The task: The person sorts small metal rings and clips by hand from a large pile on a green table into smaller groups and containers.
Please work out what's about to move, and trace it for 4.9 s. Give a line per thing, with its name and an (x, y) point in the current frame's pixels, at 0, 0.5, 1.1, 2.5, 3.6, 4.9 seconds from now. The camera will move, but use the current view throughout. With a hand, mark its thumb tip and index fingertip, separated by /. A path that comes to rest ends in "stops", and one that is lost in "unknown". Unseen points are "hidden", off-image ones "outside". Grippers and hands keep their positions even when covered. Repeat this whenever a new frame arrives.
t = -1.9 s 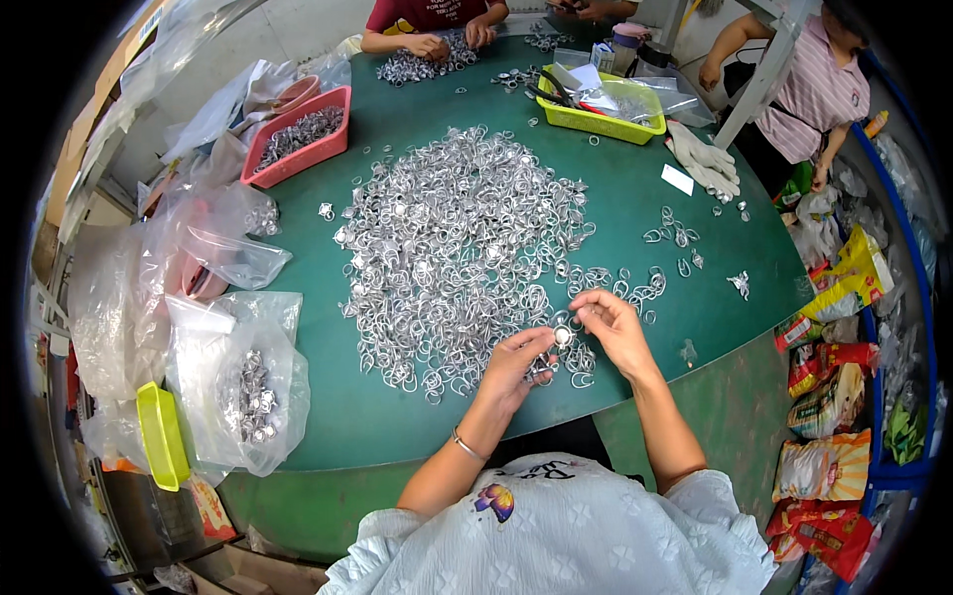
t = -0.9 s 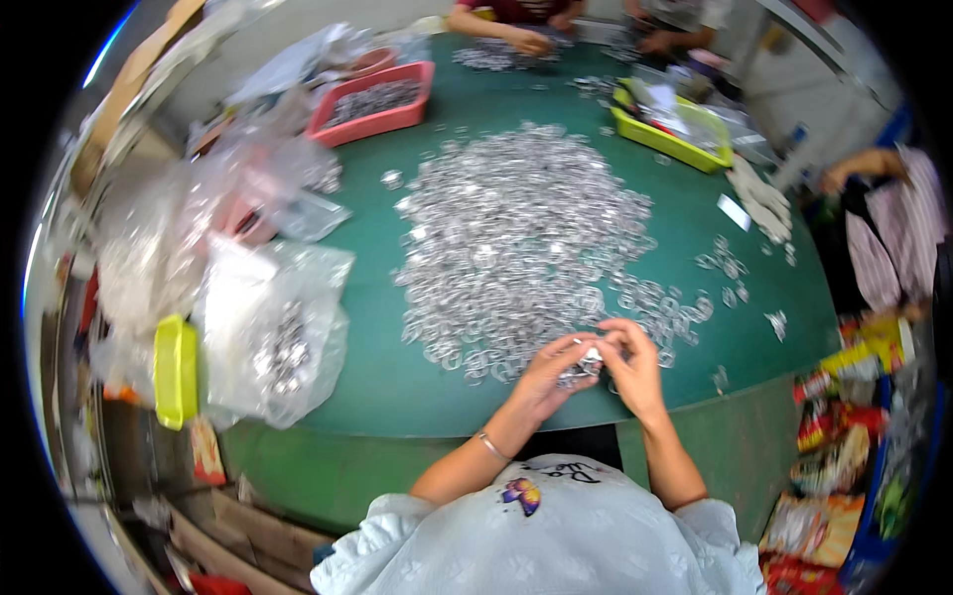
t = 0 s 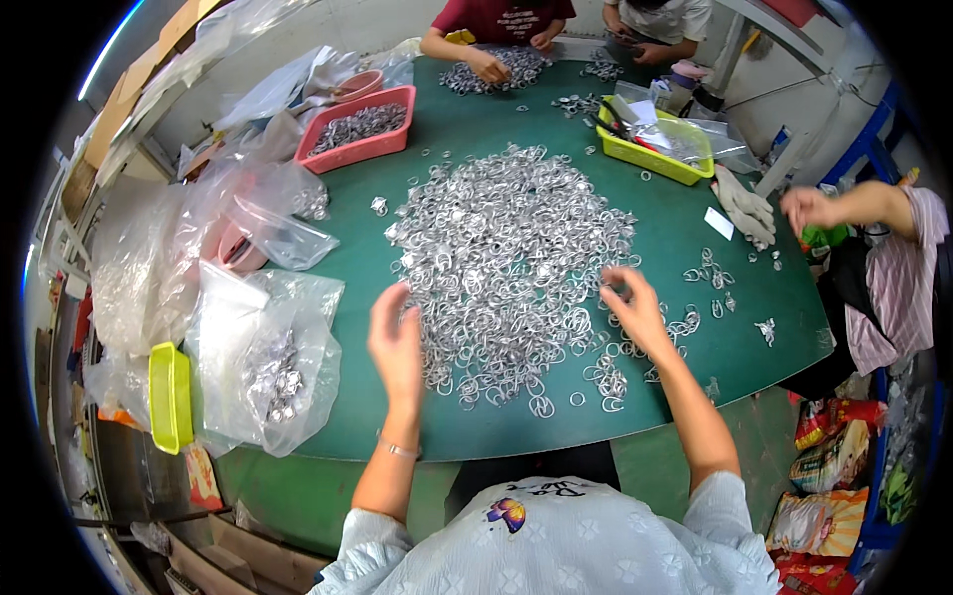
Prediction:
left hand: (415, 313)/(405, 287) (527, 265)/(525, 234) (514, 269)/(523, 247) (518, 340)/(514, 317) (477, 371)/(480, 356) (519, 434)/(530, 421)
right hand: (602, 294)/(605, 275) (542, 266)/(550, 234) (569, 263)/(573, 250) (571, 340)/(572, 305) (543, 346)/(541, 328) (610, 317)/(612, 311)

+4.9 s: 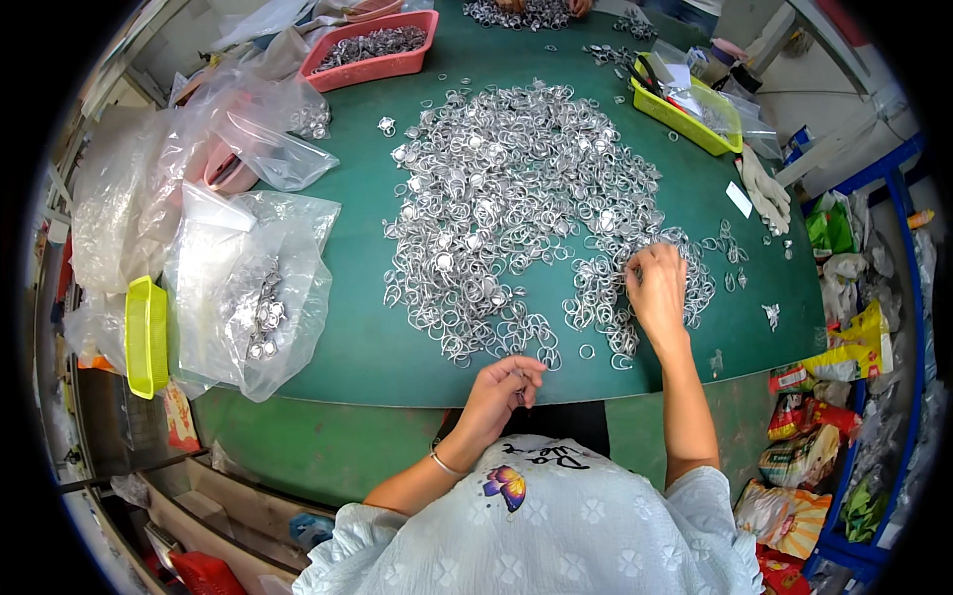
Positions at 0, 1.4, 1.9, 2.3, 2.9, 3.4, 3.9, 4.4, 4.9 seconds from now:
handful of silver metal clips: hidden (571, 249) (564, 281) (553, 298) (566, 298) (534, 374) (508, 395) (510, 394) (514, 386)
left hand: (526, 381)/(541, 368) (522, 388)/(541, 362) (538, 320)/(542, 301) (560, 315)/(562, 301) (563, 315)/(570, 295) (547, 346)/(555, 356) (525, 389)/(536, 355) (527, 375)/(538, 354) (523, 353)/(535, 339)
right hand: (633, 271)/(637, 265) (576, 249)/(575, 233) (576, 278)/(573, 270) (559, 289)/(555, 278) (575, 300)/(568, 288) (550, 297)/(545, 288) (553, 300)/(553, 278) (555, 287)/(559, 264) (558, 304)/(546, 287)

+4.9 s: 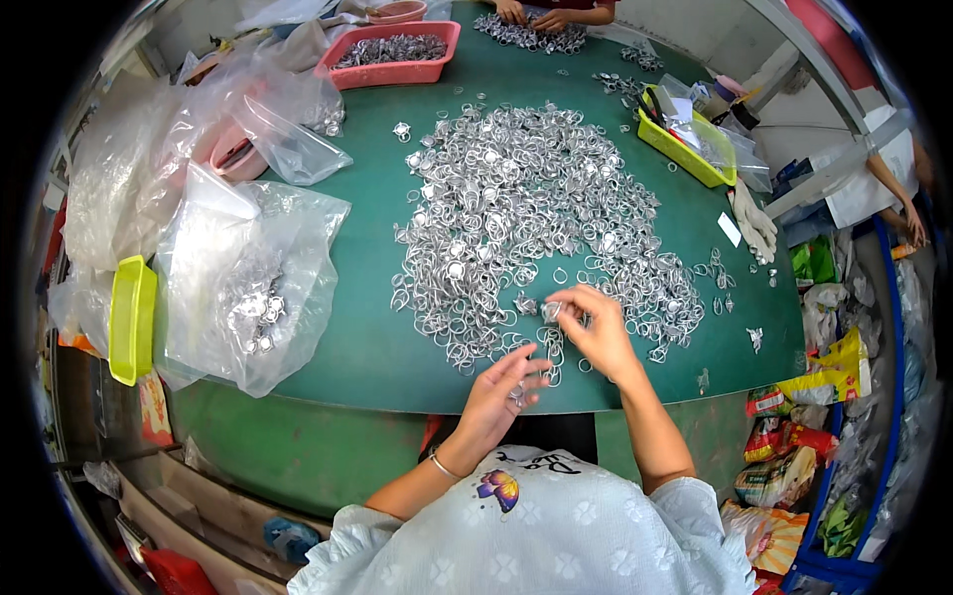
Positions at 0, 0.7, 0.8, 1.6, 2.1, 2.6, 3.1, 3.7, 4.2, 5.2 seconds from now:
handful of silver metal clips: (515, 396) (509, 393) (508, 384) (530, 377) (518, 389) (518, 390) (534, 380) (536, 387) (542, 372) (546, 371)
small silver metal clip: (551, 311) (545, 312) (527, 353) hidden hidden hidden hidden hidden hidden hidden
small silver metal clip: hidden hidden hidden hidden hidden (576, 270) (561, 333) hidden hidden hidden
left hand: (526, 364)/(537, 351) (507, 356)/(528, 351) (507, 341)/(527, 336) (530, 354)/(540, 339) (513, 355)/(534, 352) (521, 365)/(535, 350) (530, 345)/(549, 334) (541, 362)/(555, 351) (535, 336)/(564, 340) (548, 357)/(554, 347)
right hand: (561, 318)/(550, 301) (548, 312)/(546, 309) (534, 349)/(533, 341) (543, 246)/(554, 210) (574, 300)/(568, 294) (578, 271)/(585, 268) (574, 324)/(568, 319) (581, 286)/(587, 281) (564, 343)/(563, 335) (578, 318)/(569, 310)

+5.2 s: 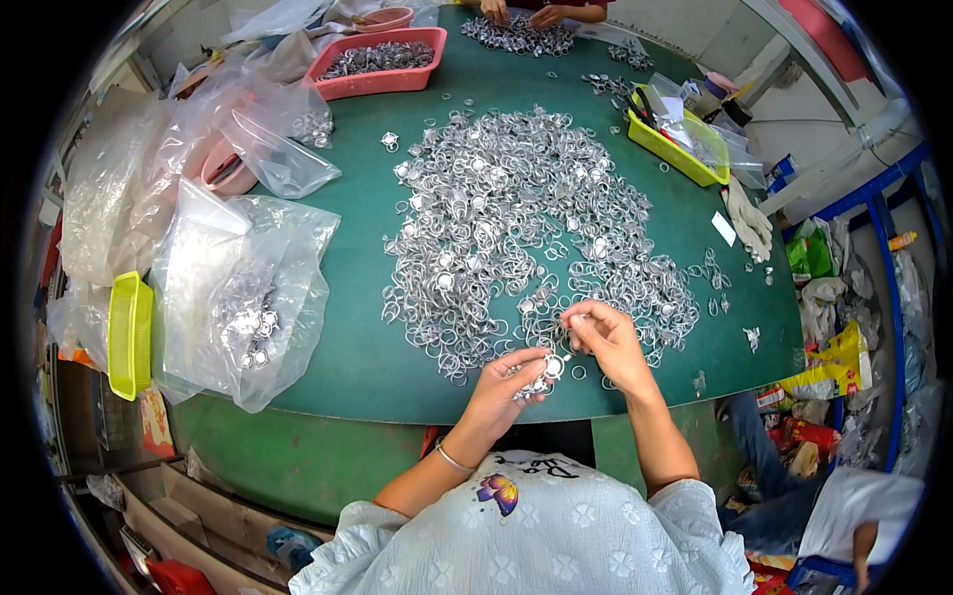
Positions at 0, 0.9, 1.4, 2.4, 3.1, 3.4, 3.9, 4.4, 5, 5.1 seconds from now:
handful of silver metal clips: (539, 379) (535, 386) (531, 377) (521, 373) (500, 357) (502, 357) (500, 333) (445, 333) (256, 319) (251, 317)
small silver metal clip: hidden hidden hidden hidden hidden hidden hidden (540, 246) (558, 301) (547, 309)
left hand: (541, 366)/(547, 356) (524, 363)/(551, 354) (525, 353)/(545, 335) (501, 348)/(530, 339) (481, 336)/(503, 319) (479, 338)/(497, 323) (476, 325)/(497, 301) (413, 333)/(442, 304) (249, 344)/(250, 318) (303, 326)/(303, 303)
right hand: (569, 326)/(560, 319) (557, 292)/(557, 280) (565, 307)/(558, 303) (500, 276)/(489, 245) (521, 337)/(526, 316) (487, 256)/(489, 249) (516, 253)/(515, 244) (538, 248)/(541, 248) (564, 293)/(553, 293) (552, 298)/(543, 295)

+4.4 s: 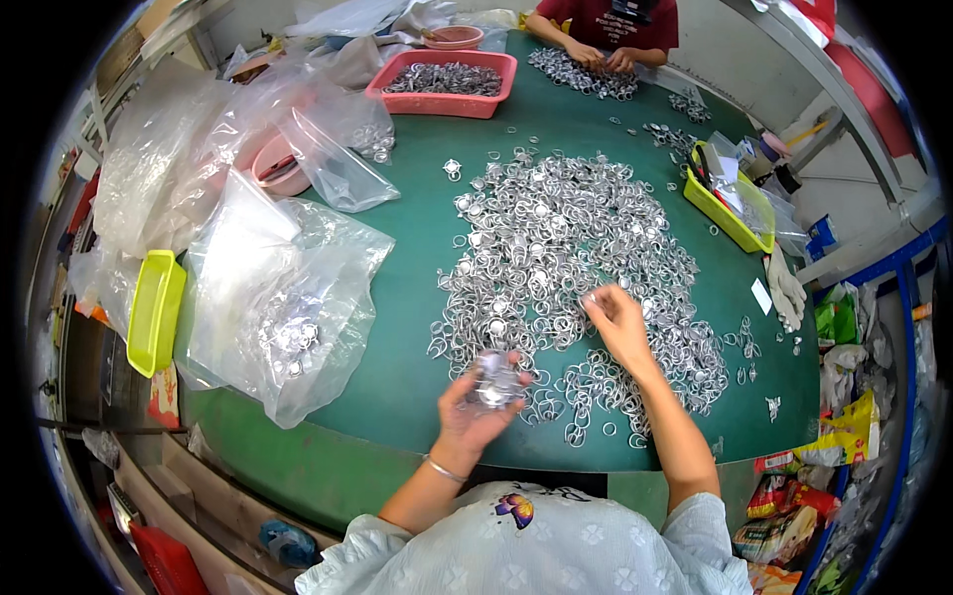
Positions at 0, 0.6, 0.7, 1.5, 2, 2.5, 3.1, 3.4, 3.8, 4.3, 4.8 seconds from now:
large pile of silver rings and clips: (569, 277) (569, 277) (569, 277) (553, 288) (568, 285) stops
handful of silver metal clips: (494, 381) (297, 331) (293, 329) hidden hidden hidden hidden hidden hidden hidden hidden
small silver metal clip: (590, 300) (601, 358) (590, 364) hidden hidden hidden hidden hidden hidden hidden hidden
left hand: (460, 373)/(492, 349) (287, 353)/(289, 326) (347, 347)/(348, 322) (531, 199)/(550, 183) (542, 234)/(567, 216) (531, 219)/(551, 203) (535, 279)/(558, 269) (536, 346)/(563, 337) (534, 332)/(551, 317) (528, 309)/(540, 283) (520, 299)/(535, 277)
right hand: (588, 302)/(591, 302) (608, 351)/(597, 349) (597, 355)/(587, 350) (581, 189)/(590, 173) (575, 264)/(585, 230) (601, 220)/(611, 205) (573, 304)/(583, 265) (574, 355)/(587, 313) (610, 369)/(609, 348) (582, 264)/(584, 260) (585, 263)/(584, 254)

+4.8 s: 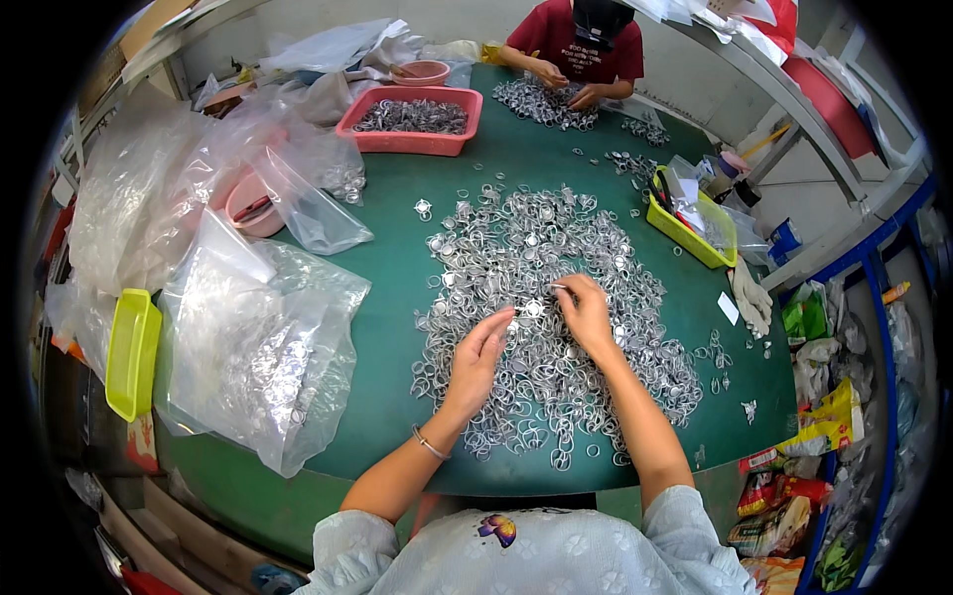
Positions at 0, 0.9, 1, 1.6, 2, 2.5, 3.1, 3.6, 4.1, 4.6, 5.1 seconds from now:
handful of silver metal clips: (492, 368) (493, 369) (496, 370) (493, 367) (490, 365) (516, 389) (508, 379) (507, 376) (516, 376) (519, 386) (534, 383)
small silver metal clip: hidden hidden hidden hidden hidden hidden hidden hidden (525, 281) (541, 351) (577, 385)
left hand: (497, 336)/(511, 314) (497, 338)/(505, 326) (505, 344)/(512, 326) (515, 349)/(523, 341) (491, 332)/(505, 344) (515, 345)/(534, 363) (506, 338)/(516, 326) (507, 339)/(520, 355) (515, 345)/(533, 343) (521, 349)/(534, 347) (532, 363)/(546, 363)
right hand: (557, 296)/(555, 287) (580, 302)/(580, 300) (591, 298)/(589, 298) (569, 326)/(565, 322) (543, 320)/(545, 315) (516, 307)/(513, 298) (521, 320)/(524, 306) (515, 288)/(509, 281) (522, 287)/(523, 281) (537, 360)/(539, 342) (576, 378)/(581, 370)

